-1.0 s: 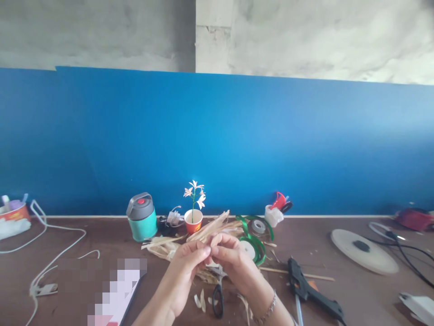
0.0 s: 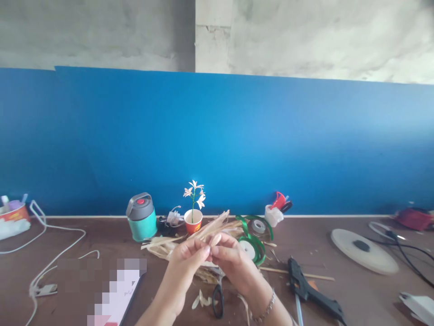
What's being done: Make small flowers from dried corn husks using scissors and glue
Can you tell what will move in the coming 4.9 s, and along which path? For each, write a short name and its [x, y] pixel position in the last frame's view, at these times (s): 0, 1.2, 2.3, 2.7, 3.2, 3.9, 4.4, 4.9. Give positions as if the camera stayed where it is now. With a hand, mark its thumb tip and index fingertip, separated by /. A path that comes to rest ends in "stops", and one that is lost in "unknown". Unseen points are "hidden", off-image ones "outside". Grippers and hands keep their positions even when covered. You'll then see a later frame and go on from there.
small pale corn husk petal: [210, 246] [218, 240] [220, 242] [219, 241] [217, 246] stops
left hand: [213, 246]/[210, 259] [214, 252]/[213, 260] [215, 256]/[213, 263] [216, 253]/[213, 265] [218, 259]/[215, 266] [213, 252]/[212, 260] [213, 255]/[213, 262] [210, 254]/[211, 260]
right hand: [211, 252]/[214, 251] [214, 246]/[216, 253] [215, 253]/[220, 255] [214, 252]/[216, 254] [216, 255]/[221, 258] [222, 234]/[215, 236] [220, 240]/[218, 240] [222, 232]/[219, 238]

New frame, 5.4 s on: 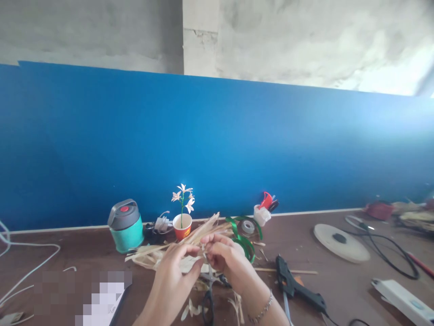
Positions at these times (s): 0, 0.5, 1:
right hand: [210, 252]/[205, 243] [203, 253]/[201, 244] [208, 242]/[205, 239]

